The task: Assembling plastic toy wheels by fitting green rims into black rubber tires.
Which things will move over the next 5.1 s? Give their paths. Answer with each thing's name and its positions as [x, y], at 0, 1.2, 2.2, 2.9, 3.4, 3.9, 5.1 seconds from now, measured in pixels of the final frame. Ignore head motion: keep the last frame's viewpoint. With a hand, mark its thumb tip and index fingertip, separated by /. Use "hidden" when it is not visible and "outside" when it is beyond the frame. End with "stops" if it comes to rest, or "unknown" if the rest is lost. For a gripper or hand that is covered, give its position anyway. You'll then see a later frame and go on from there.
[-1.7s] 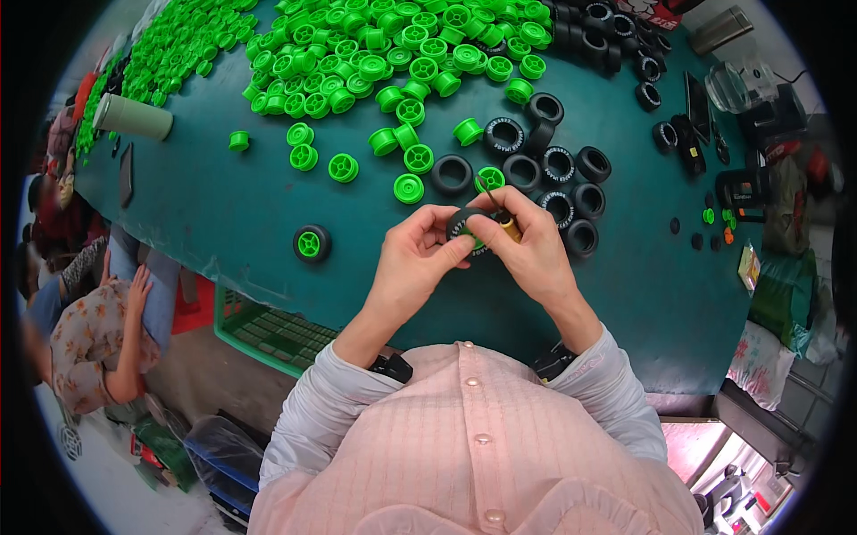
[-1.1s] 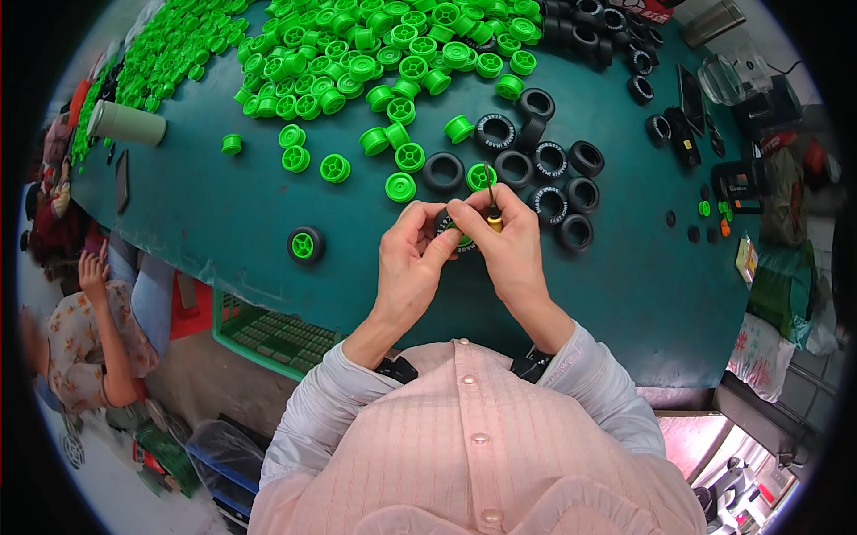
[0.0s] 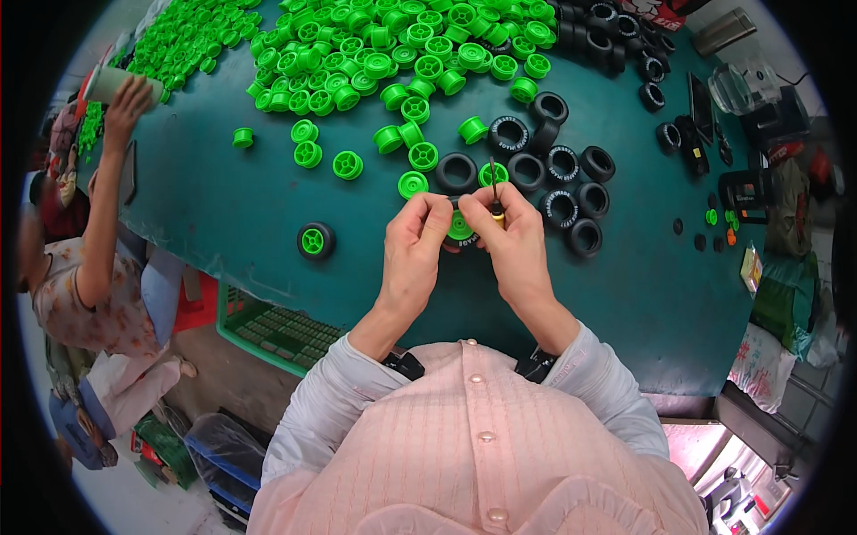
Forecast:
black toy wheel with green rim: [459, 223] [472, 225] [475, 231] [470, 220] [467, 219] [458, 213] [472, 213]
yellow-handled screwdriver: [498, 213] [519, 222] [520, 230] [519, 219] [516, 224] [510, 219] [526, 227]
left hand: [444, 202]/[455, 207] [446, 204]/[475, 219] [469, 219]/[474, 212] [462, 215]/[463, 202] [462, 212]/[461, 196] [452, 201]/[454, 189] [457, 205]/[471, 199]
right hand: [460, 203]/[469, 207] [488, 215]/[488, 210] [483, 230]/[490, 215] [480, 213]/[485, 207] [479, 217]/[486, 208] [474, 215]/[480, 208] [488, 219]/[492, 210]

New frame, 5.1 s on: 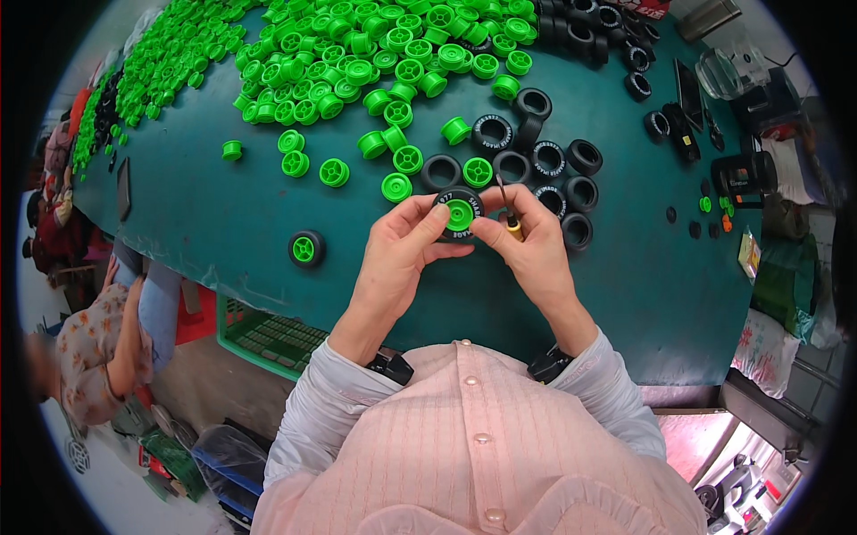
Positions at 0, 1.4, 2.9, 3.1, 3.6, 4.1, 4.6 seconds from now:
black toy wheel with green rim: [458, 213] [421, 208] [432, 199] [428, 198] [425, 204] [424, 204] [419, 200]
yellow-handled screwdriver: [513, 223] [452, 210] [452, 198] hidden hidden hidden hidden
left hand: [442, 205]/[457, 199] [434, 208]/[426, 172] [442, 206]/[438, 167] [441, 205]/[435, 167] [443, 207]/[439, 170] [443, 206]/[442, 174] [432, 199]/[423, 170]
right hand: [474, 217]/[479, 208] [458, 218]/[461, 211] [459, 204]/[464, 205] [462, 199]/[462, 183] [459, 210]/[445, 176] [458, 219]/[444, 176] [455, 207]/[449, 175]

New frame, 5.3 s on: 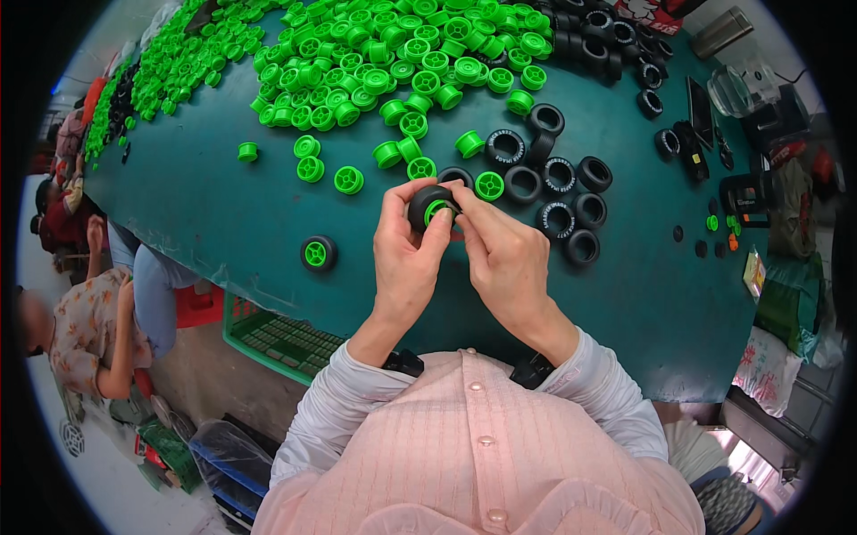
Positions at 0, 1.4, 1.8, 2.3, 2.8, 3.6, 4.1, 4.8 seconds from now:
black toy wheel with green rim: [434, 210] [434, 216] [437, 208] [439, 218] [447, 225] [446, 215] [446, 224] [462, 228]
left hand: [448, 211]/[435, 182] [446, 219]/[437, 186] [453, 215]/[446, 182] [458, 229]/[464, 199] [470, 235]/[472, 206] [460, 220]/[452, 186] [465, 233]/[467, 202] [457, 222]/[466, 203]
right hand: [466, 221]/[460, 185] [455, 227]/[455, 194] [464, 224]/[463, 185] [465, 229]/[460, 190] [465, 229]/[457, 198] [471, 225]/[471, 197] [468, 249]/[462, 199] [474, 227]/[477, 216]

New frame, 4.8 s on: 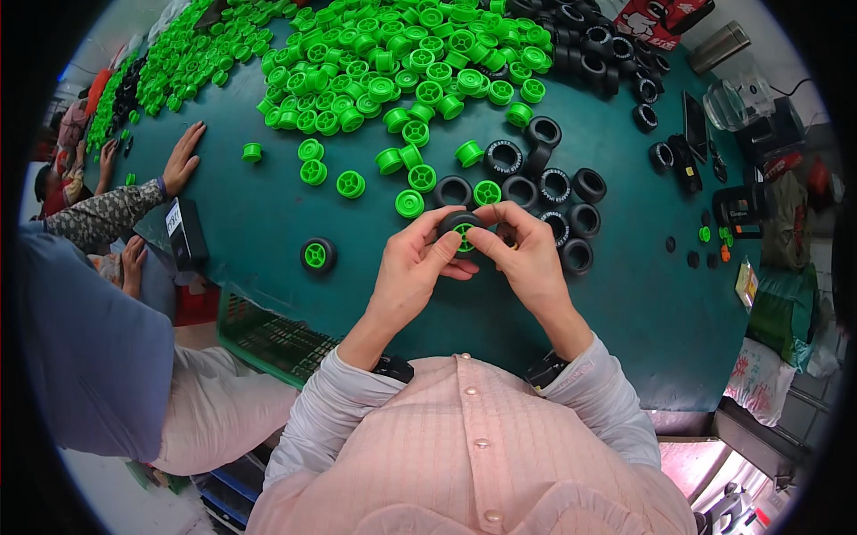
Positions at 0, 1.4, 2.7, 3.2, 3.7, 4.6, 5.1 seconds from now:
black toy wheel with green rim: [461, 234] [526, 282] [494, 245] [522, 243] [511, 247] [495, 252] [366, 268]
yellow-handled screwdriver: hidden hidden hidden [557, 303] [553, 275] [540, 312] [511, 256]
left hand: [456, 228]/[465, 211] [537, 284]/[538, 270] [506, 242]/[517, 226] [519, 225]/[535, 214] [509, 239]/[516, 216] [500, 285]/[507, 218] [380, 274]/[373, 221]
right hand: [472, 234]/[475, 223] [545, 289]/[541, 289] [519, 253]/[518, 237] [555, 240]/[531, 232] [525, 253]/[525, 237] [514, 265]/[514, 238] [482, 253]/[493, 230]

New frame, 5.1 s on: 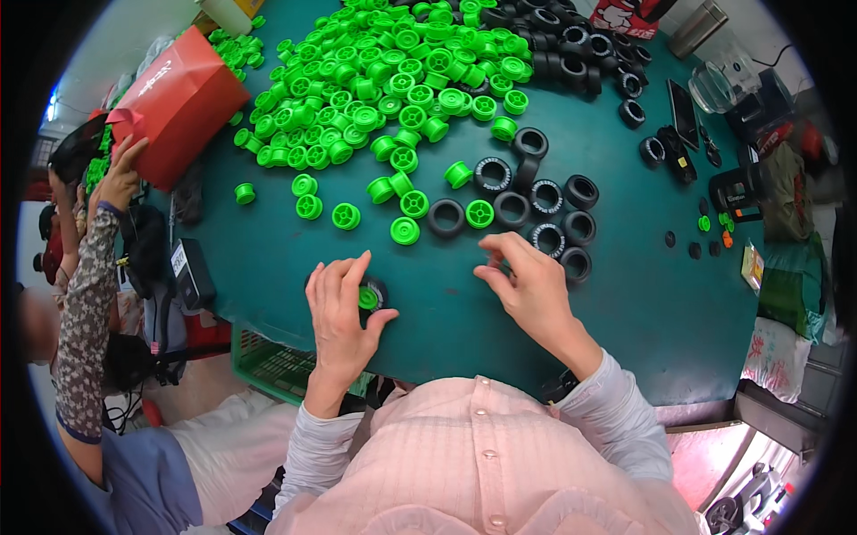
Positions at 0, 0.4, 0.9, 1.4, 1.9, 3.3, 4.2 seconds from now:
yellow-handled screwdriver: [509, 273] [514, 288] [555, 302] [589, 314] [559, 305] [550, 286] hidden
green plastic rim: [404, 230] [441, 246] [534, 275] [519, 279] [518, 283] [507, 277] [510, 269]
black rubber tire: [446, 217] [446, 217] [451, 215] [466, 266] [497, 270] [501, 269] [510, 268]
left hand: [383, 301]/[370, 253] [449, 264]/[439, 232] [449, 235]/[452, 197] [472, 290]/[467, 241] [479, 260]/[499, 244] [508, 276]/[516, 250] [496, 268]/[507, 245]
right hand: [481, 272]/[489, 249] [476, 288]/[485, 239] [535, 292]/[541, 268] [514, 296]/[525, 264] [510, 302]/[524, 264] [501, 298]/[521, 260] [518, 266]/[527, 247]

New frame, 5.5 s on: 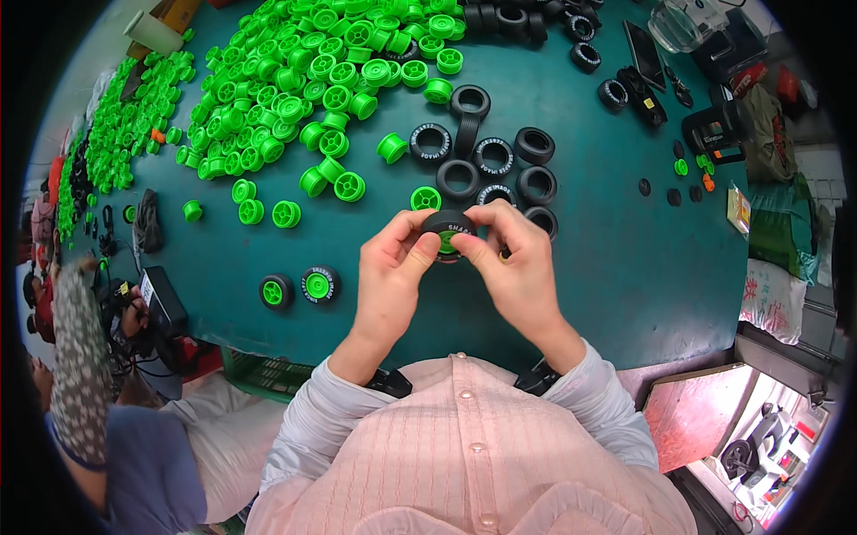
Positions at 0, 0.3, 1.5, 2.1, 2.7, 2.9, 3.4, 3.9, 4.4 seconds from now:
yellow-handled screwdriver: [506, 249] [508, 238] [505, 249] [515, 243] [512, 240] [513, 255] [514, 268] [515, 280] [515, 292]
green plastic rim: [449, 241] [452, 236] [448, 234] [453, 241] [451, 241] [458, 256] [456, 257] [468, 253] [463, 245]
black rubber tire: [449, 233] [450, 226] [449, 229] [453, 237] [451, 240] [458, 245] [457, 253] [468, 252] [463, 243]
left hand: [439, 233]/[447, 216] [445, 232]/[446, 212] [438, 221]/[443, 208] [444, 234]/[446, 215] [436, 236]/[452, 228] [450, 238]/[456, 223] [443, 239]/[455, 237] [451, 240]/[465, 244] [442, 229]/[459, 234]
right hand: [456, 239]/[468, 222] [458, 235]/[466, 221] [456, 244]/[470, 224] [465, 243]/[476, 218] [468, 239]/[473, 230] [467, 253]/[478, 224] [465, 254]/[468, 228] [473, 244]/[468, 226] [484, 236]/[470, 225]

